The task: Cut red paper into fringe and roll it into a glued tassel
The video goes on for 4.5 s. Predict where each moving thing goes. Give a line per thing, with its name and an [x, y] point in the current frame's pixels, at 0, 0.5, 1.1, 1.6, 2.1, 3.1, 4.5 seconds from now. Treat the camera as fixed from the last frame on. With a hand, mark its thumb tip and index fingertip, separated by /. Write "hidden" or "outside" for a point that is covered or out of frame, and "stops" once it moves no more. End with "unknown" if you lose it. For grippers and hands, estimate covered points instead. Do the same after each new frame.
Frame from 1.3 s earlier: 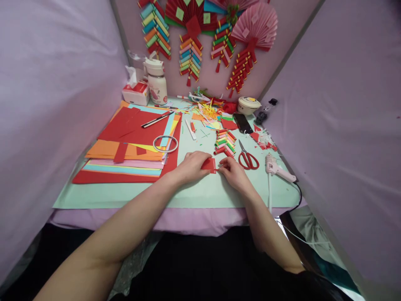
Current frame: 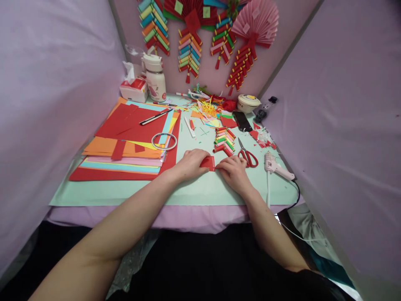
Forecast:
left hand: [209, 168]/[211, 159] [210, 168]/[211, 158] [209, 169]/[210, 160] [210, 168]/[209, 167] stops

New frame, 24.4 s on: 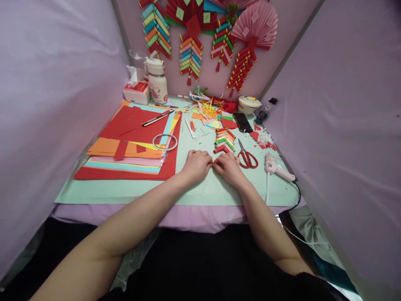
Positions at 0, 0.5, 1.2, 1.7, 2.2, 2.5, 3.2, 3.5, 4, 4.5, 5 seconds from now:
small red fringed paper piece: [212, 164] [212, 163] [212, 163] [212, 164] [211, 163] [210, 163] [210, 162] [210, 162] [211, 161] [207, 160] [228, 152]
left hand: [211, 163]/[211, 166] [211, 162]/[211, 165] [211, 159]/[211, 162] [210, 163]/[211, 166] [209, 163]/[209, 165] [208, 163]/[209, 166] [207, 161]/[208, 165] [207, 160]/[209, 162] [208, 160]/[209, 162] [204, 155]/[207, 155] [207, 151]/[207, 152]
right hand: [214, 164]/[216, 168] [214, 163]/[215, 167] [214, 163]/[215, 164] [216, 163]/[215, 165] [213, 164]/[212, 166] [213, 164]/[212, 167] [213, 162]/[213, 166] [213, 161]/[214, 165] [213, 160]/[213, 161] [211, 161]/[211, 163] [221, 150]/[221, 145]

